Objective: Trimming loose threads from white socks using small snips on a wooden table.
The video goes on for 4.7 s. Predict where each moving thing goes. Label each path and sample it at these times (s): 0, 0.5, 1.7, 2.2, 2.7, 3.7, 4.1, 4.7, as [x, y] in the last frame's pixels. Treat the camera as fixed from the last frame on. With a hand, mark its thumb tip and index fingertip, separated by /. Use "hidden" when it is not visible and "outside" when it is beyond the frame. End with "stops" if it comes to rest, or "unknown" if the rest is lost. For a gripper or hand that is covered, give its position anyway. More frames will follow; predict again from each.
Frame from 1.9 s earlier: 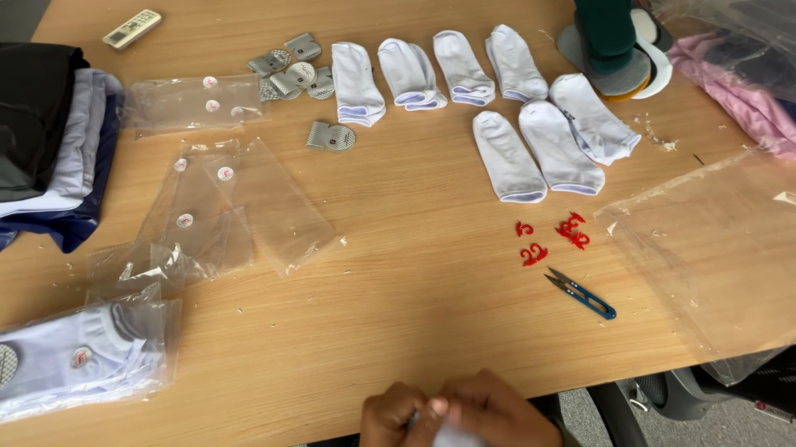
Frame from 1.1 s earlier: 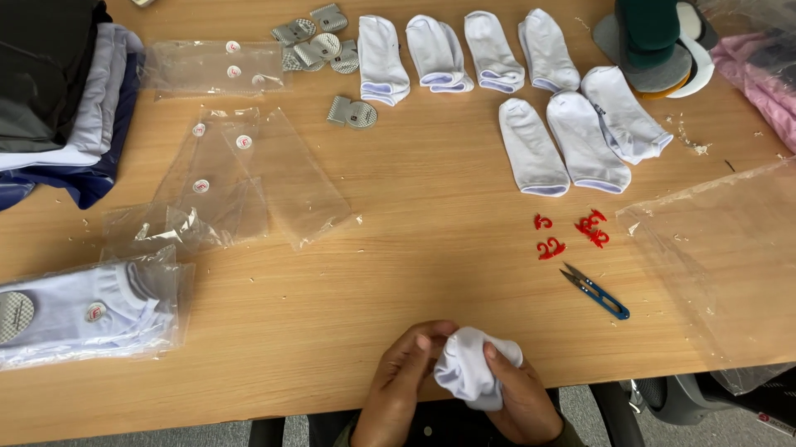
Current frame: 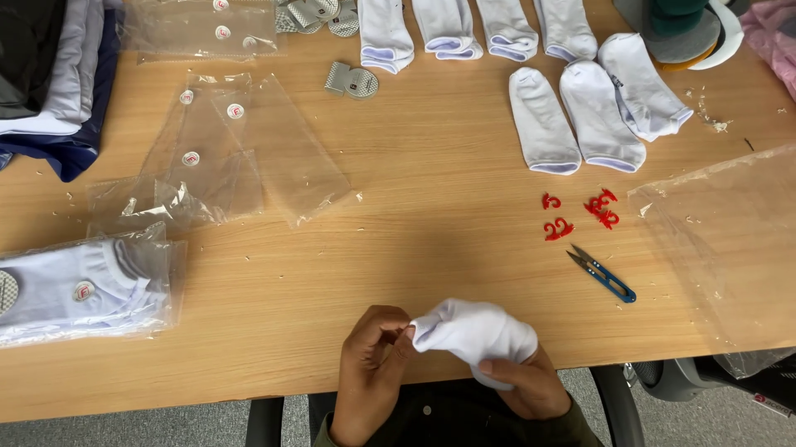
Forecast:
white ankle sock: [480, 335] [479, 359] [440, 300] [431, 306] [437, 303] [437, 297] [426, 294] [430, 293]
left hand: [419, 333]/[421, 330] [449, 354]/[431, 361] [400, 297]/[403, 279] [402, 275]/[408, 275] [421, 323]/[411, 287] [359, 286]/[344, 284] [423, 329]/[413, 278] [403, 321]/[410, 305]
right hand: [483, 367]/[465, 317] [493, 409]/[470, 343] [471, 291]/[462, 282] [446, 307]/[439, 302] [449, 320]/[442, 283] [489, 275]/[486, 261] [436, 332]/[436, 277] [463, 353]/[449, 320]

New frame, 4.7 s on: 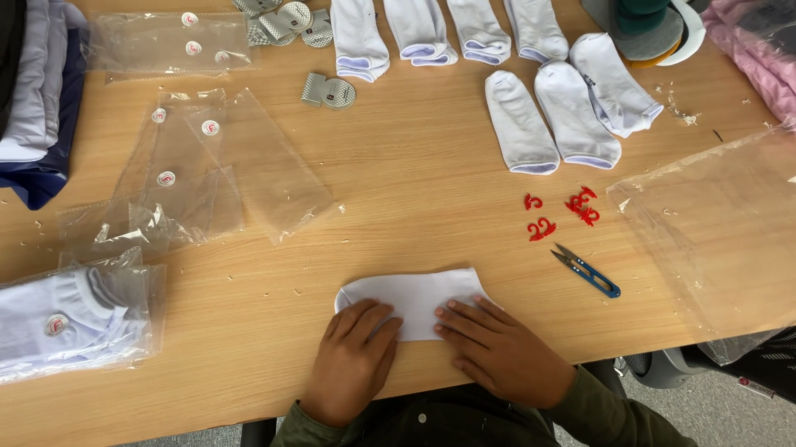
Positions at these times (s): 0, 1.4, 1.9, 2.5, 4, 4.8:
white ankle sock: [418, 303] [418, 312] [419, 273] stops
white ankle sock: [521, 123] [521, 123] [521, 123] [520, 115] [417, 324] [398, 334]
blue thread snips: [587, 271] [587, 271] [587, 271] [587, 271] [574, 269] [439, 328]
left hand: [392, 334]/[398, 318] [378, 370]/[377, 327] [341, 336]/[337, 307] [331, 335]/[335, 311] [366, 301]/[359, 289] [402, 340]/[389, 316]
right hand: [454, 363]/[437, 330] [476, 349]/[471, 330] [545, 185]/[537, 157] [538, 107]/[542, 124] [566, 274]/[578, 261] [407, 334]/[400, 300]

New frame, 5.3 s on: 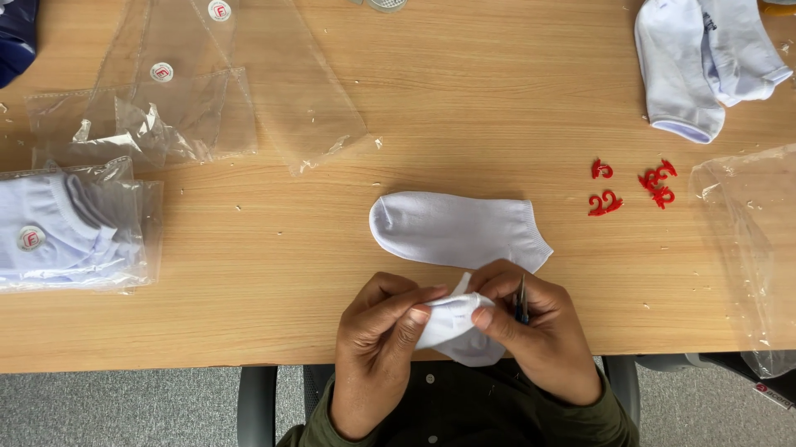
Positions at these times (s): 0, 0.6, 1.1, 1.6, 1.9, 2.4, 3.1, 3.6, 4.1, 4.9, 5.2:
white ankle sock: [456, 324] [457, 336] [445, 321] [463, 339] [475, 333] [478, 332] [474, 340] [478, 334] [468, 332] stops
blue thread snips: [522, 302] [528, 293] [534, 307] [541, 322] [556, 307] [552, 331] [556, 340] [581, 328] [573, 336] [574, 347] [603, 339]
left hand: [421, 308]/[442, 289] [434, 316]/[425, 270] [415, 343]/[411, 365] [449, 375]/[430, 326] [451, 370]/[417, 307] [461, 368]/[438, 355] [458, 364]/[432, 328] [449, 374]/[486, 347] [470, 358]/[471, 343] [470, 364]/[493, 382] [487, 372]/[484, 373]
right hand: [476, 310]/[480, 314] [488, 293]/[485, 303] [489, 386]/[463, 377] [483, 329]/[497, 313] [502, 314]/[522, 299] [493, 337]/[498, 309] [493, 349]/[511, 335] [513, 323]/[535, 312] [499, 337]/[523, 327] [521, 327]/[497, 328] [563, 323]/[524, 310]

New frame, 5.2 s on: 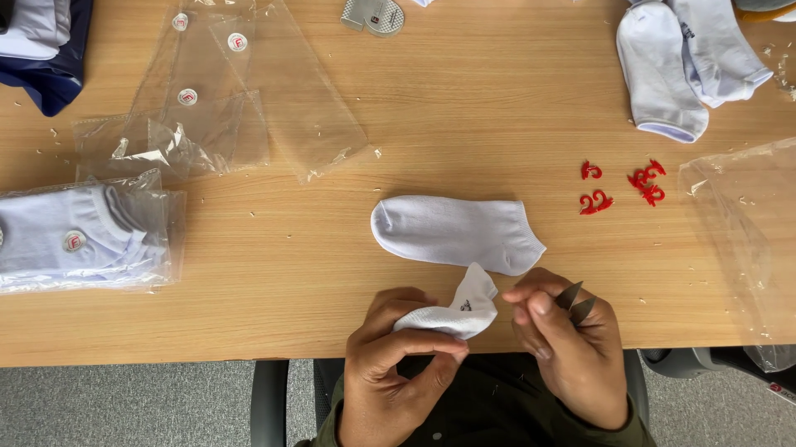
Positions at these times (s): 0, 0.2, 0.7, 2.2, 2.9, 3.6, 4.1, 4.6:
white ankle sock: [453, 315] [445, 318] [439, 331] [445, 335] [446, 338] [451, 338] [430, 320] [474, 263]
blue thread snips: [571, 310] [538, 338] [493, 350] [500, 345] [503, 348] [498, 336] [470, 306] [520, 248]
left hand: [468, 346]/[463, 344] [461, 343]/[453, 342] [456, 347]/[441, 343] [457, 346]/[440, 345] [461, 350]/[446, 352] [454, 345]/[437, 340] [398, 260]/[365, 276] [412, 274]/[428, 257]
right hand: [539, 302]/[506, 293] [560, 334]/[493, 282] [475, 356]/[476, 320] [485, 353]/[478, 327] [485, 354]/[480, 327] [500, 349]/[480, 315] [464, 308]/[449, 293] [516, 254]/[510, 237]

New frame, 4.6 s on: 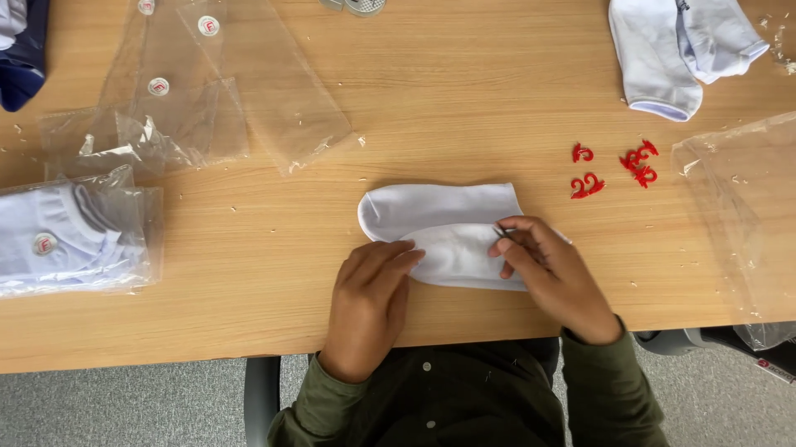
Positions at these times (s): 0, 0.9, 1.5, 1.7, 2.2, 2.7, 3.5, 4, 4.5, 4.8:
white ankle sock: [463, 256] [487, 274] [454, 243] [454, 245] [457, 235] [449, 241] [440, 244] stops
blue thread snips: [510, 238] [592, 244] [535, 280] [544, 287] [550, 282] [540, 296] [521, 307] stops
left hand: [399, 270]/[415, 252] [400, 246]/[410, 256] [420, 260]/[430, 244] [415, 265]/[431, 249] [485, 270]/[490, 272] [470, 273]/[478, 268] [469, 283]/[466, 271] stops
right hand: [506, 245]/[500, 228] [557, 242]/[551, 226] [505, 283]/[504, 261] [521, 286]/[513, 275] [511, 288]/[513, 264] [497, 294]/[506, 285] [494, 311]/[495, 280] [494, 310]/[491, 283] [493, 310]/[490, 286] [492, 308]/[487, 289]

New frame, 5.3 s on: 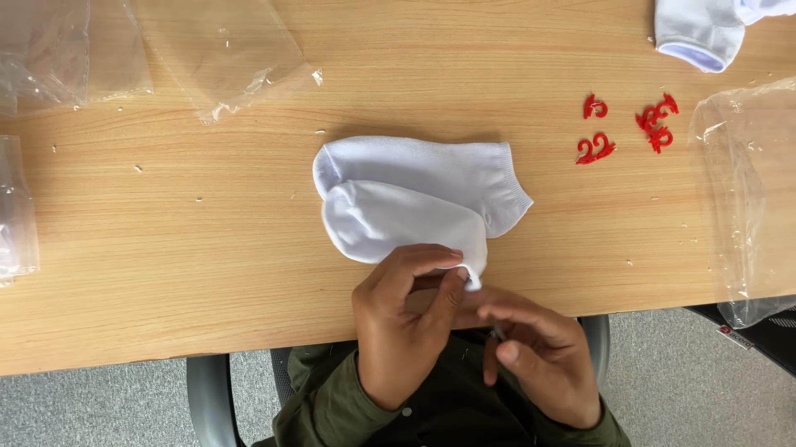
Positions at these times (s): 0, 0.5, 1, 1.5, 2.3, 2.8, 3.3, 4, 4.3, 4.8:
white ankle sock: [409, 223] [380, 268] [423, 267] [411, 255] [414, 251] [416, 247] [415, 257] [404, 259] [399, 261] [398, 261]
blue thread snips: [499, 332] [530, 334] [503, 278] [499, 272] [497, 286] [509, 272] [500, 267] [493, 266] [486, 272] [494, 272]
left hand: [457, 271]/[457, 262] [460, 282]/[456, 282] [443, 251]/[450, 235] [435, 245]/[447, 234] [448, 226]/[452, 228] [447, 241]/[447, 222] [447, 245]/[453, 235] [437, 256]/[445, 243] [432, 263]/[440, 249] [433, 263]/[439, 250]
right hand: [507, 349]/[488, 316] [516, 342]/[499, 305] [493, 268]/[484, 242] [471, 270]/[473, 240] [473, 290]/[470, 263] [482, 274]/[484, 245] [477, 262]/[475, 235] [472, 272]/[465, 242] [466, 278]/[456, 250] [467, 275]/[456, 254]

